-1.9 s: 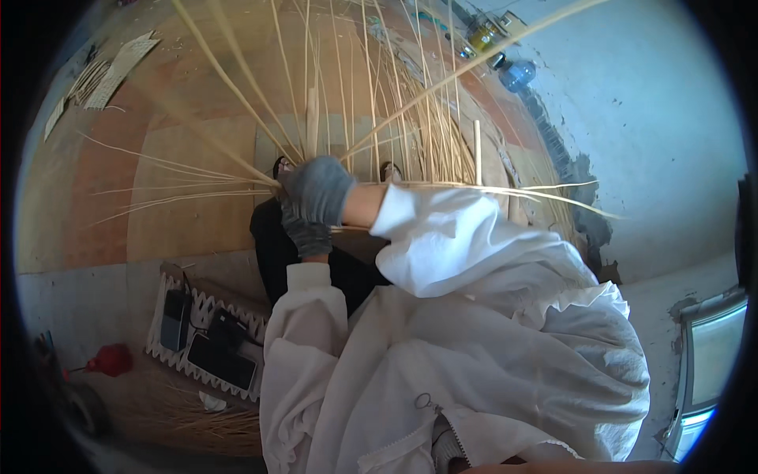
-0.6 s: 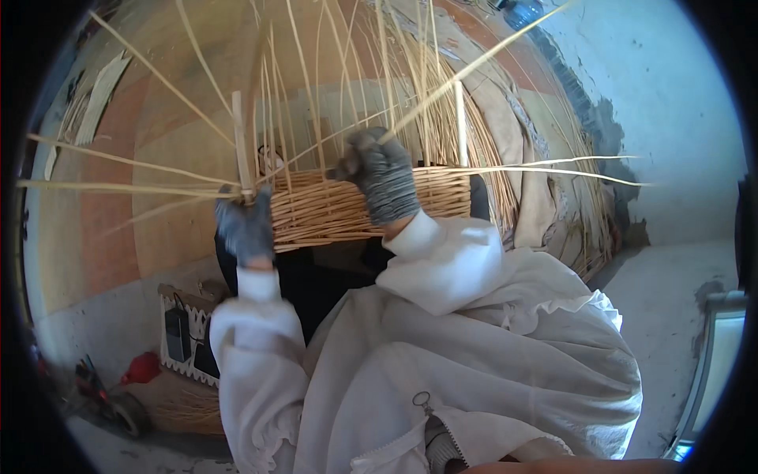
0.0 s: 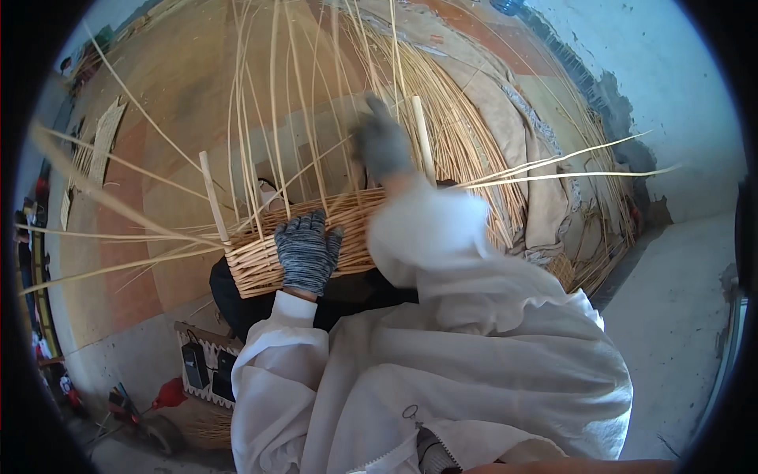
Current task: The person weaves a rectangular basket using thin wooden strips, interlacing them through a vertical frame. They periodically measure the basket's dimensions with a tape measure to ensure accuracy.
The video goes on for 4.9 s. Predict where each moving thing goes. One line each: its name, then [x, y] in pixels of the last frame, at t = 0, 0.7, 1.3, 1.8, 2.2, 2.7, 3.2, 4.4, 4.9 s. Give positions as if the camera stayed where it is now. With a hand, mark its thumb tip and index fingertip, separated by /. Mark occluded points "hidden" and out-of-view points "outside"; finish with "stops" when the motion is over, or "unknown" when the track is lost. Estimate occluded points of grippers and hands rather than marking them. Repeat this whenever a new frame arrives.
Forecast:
rectangular wicker basket: [343, 235] [333, 241] [335, 236] [339, 249] [321, 256] [336, 246] [325, 263] [319, 257] [334, 258]
left hand: [340, 230]/[317, 210] [408, 216]/[373, 186] [413, 213]/[384, 186] [223, 217]/[227, 207] [228, 216]/[241, 209] [222, 208]/[243, 216] [228, 226]/[248, 233] [281, 235]/[275, 243] [264, 243]/[256, 237]
right hand: [336, 138]/[341, 133] [481, 133]/[477, 118] [459, 134]/[455, 141] [398, 195]/[401, 164] [273, 257]/[251, 214] [200, 287]/[197, 265] [367, 205]/[366, 202] [257, 167]/[247, 141] [388, 186]/[383, 172]

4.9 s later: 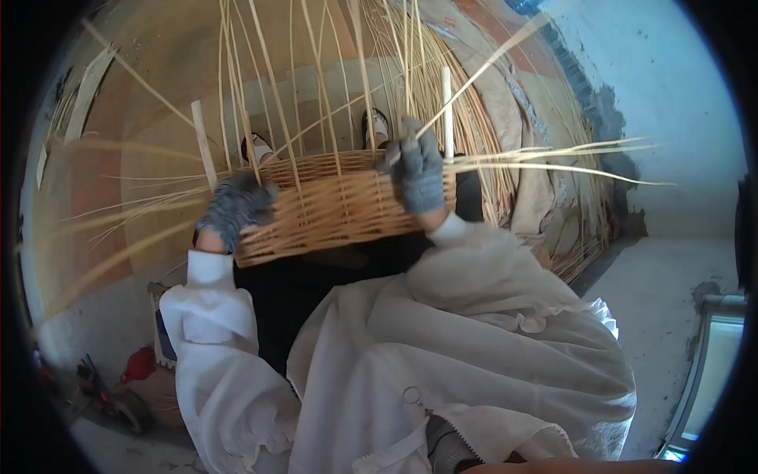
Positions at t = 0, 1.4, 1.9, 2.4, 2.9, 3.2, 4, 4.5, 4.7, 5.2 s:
rectangular wicker basket: [341, 207] [373, 205] [350, 206] [343, 214] [304, 228] [328, 198] [321, 215] [324, 214] [325, 215] [339, 212]
left hand: [266, 185]/[257, 180] [361, 123]/[354, 97] [427, 169]/[406, 163] [436, 214]/[419, 173] [196, 176]/[225, 182] [192, 173]/[222, 174] [243, 209]/[238, 200] [246, 202]/[240, 199] [215, 205]/[201, 199] [312, 202]/[296, 171]
right hand: [407, 141]/[402, 128] [470, 145]/[469, 122] [468, 128]/[468, 122] [496, 153]/[496, 143] [277, 160]/[267, 135] [196, 231]/[194, 208] [331, 164]/[328, 158] [316, 121]/[318, 115] [355, 144]/[354, 142] [373, 146]/[370, 147]

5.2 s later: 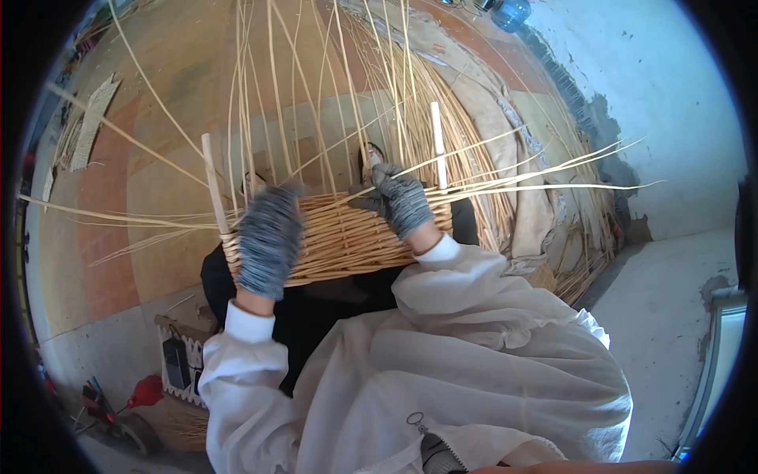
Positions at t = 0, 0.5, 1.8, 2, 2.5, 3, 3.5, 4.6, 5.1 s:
rectangular wicker basket: [338, 237] [355, 236] [284, 243] [384, 221] [311, 251] [333, 245] [319, 242] [352, 252] [349, 243]
left hand: [310, 228]/[294, 198] [335, 201]/[324, 204] [248, 244]/[231, 232] [242, 245]/[231, 234] [242, 256]/[226, 250] [260, 219]/[253, 209] [290, 231]/[276, 221] [354, 193]/[325, 187] [404, 199]/[393, 186]
right hand: [368, 171]/[365, 172] [412, 152]/[404, 137] [245, 162]/[247, 152] [242, 143]/[246, 137] [315, 190]/[322, 200] [343, 201]/[336, 202] [321, 125]/[339, 94] [441, 178]/[434, 152] [427, 111]/[428, 109]

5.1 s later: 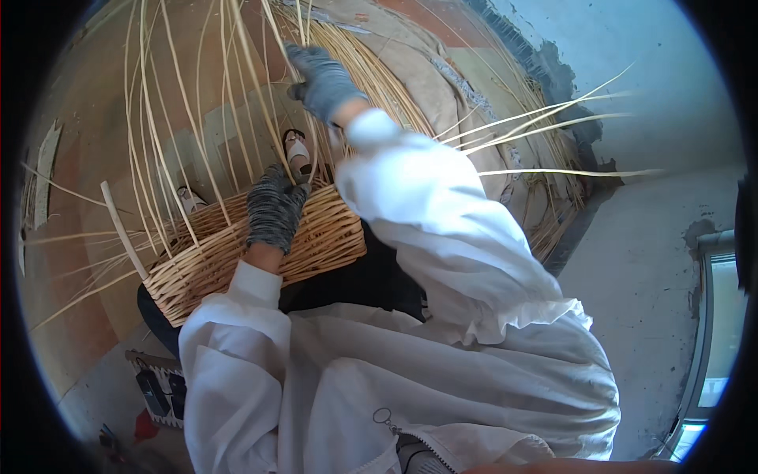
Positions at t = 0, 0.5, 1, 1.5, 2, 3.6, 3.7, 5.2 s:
rectangular wicker basket: [255, 251] [249, 254] [259, 249] [252, 255] [293, 236] [264, 243] [265, 244] [253, 250]
left hand: [305, 190]/[294, 177] [332, 184]/[310, 163] [407, 170]/[395, 150] [314, 199]/[312, 193] [300, 138]/[296, 110] [157, 244]/[146, 234] [165, 242]/[149, 228] [330, 207]/[299, 187]
right hand: [318, 84]/[321, 81] [431, 129]/[422, 133] [393, 133]/[383, 107] [334, 173]/[333, 169] [339, 167]/[353, 160] [247, 182]/[241, 175] [251, 185]/[245, 177] [374, 186]/[374, 163]

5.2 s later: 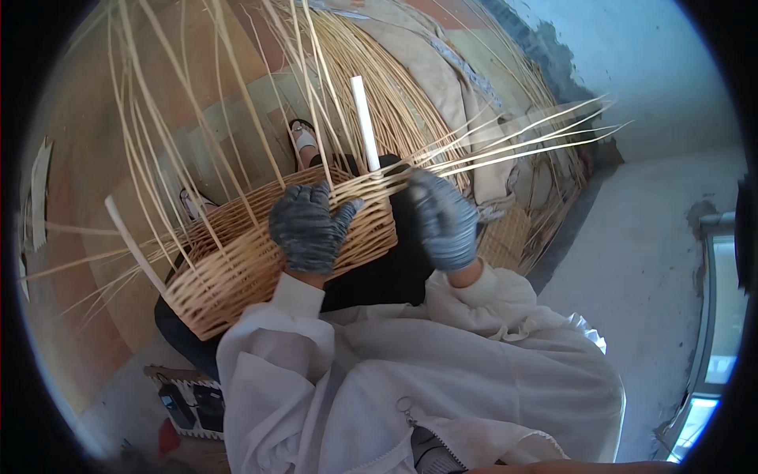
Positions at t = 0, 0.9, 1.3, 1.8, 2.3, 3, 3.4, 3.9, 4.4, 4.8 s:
rectangular wicker basket: [270, 251] [262, 250] [257, 250] [269, 234] stops
tape measure: hidden [454, 276] [400, 305] [465, 235] [304, 227] [372, 57] [370, 68] [449, 175] [470, 219] hidden
left hand: [356, 207]/[321, 188] [315, 258]/[319, 185] [354, 268]/[348, 222] [406, 289]/[400, 269] [253, 251]/[257, 236] [108, 194]/[120, 200] [103, 195]/[113, 203] [119, 194]/[128, 183] [263, 100]/[231, 89] [362, 200]/[316, 163]
right hand: [404, 187]/[402, 163] [509, 214]/[510, 214] [422, 297]/[427, 296] [471, 229]/[457, 227] [317, 253]/[300, 247] [378, 53]/[380, 53] [378, 62]/[383, 61] [444, 186]/[442, 184] [464, 226]/[468, 213] [370, 183]/[366, 166]

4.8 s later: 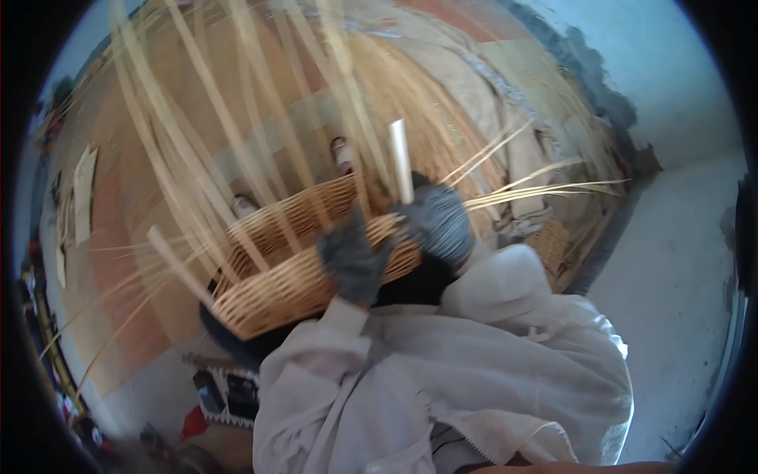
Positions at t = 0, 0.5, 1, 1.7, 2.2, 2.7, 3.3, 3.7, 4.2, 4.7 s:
rectangular wicker basket: [308, 261] [310, 258] [291, 210] [314, 208] [306, 193] [292, 194] [306, 262] [305, 256] [281, 233] [310, 217]
left hand: [395, 236]/[353, 200] [185, 266]/[193, 273] [165, 300]/[180, 315] [334, 287]/[305, 263] [328, 289]/[305, 263] [314, 285]/[285, 262] [148, 343]/[159, 334] [370, 432]/[365, 420] [182, 332]/[172, 315] [150, 255]/[166, 260]
right hand: [403, 220]/[400, 203] [361, 139]/[374, 149] [391, 74]/[412, 74] [547, 239]/[491, 237] [312, 177]/[267, 157] [281, 87]/[239, 62] [420, 121]/[422, 129] [392, 95]/[402, 102] [392, 60]/[400, 74] [429, 119]/[432, 121]

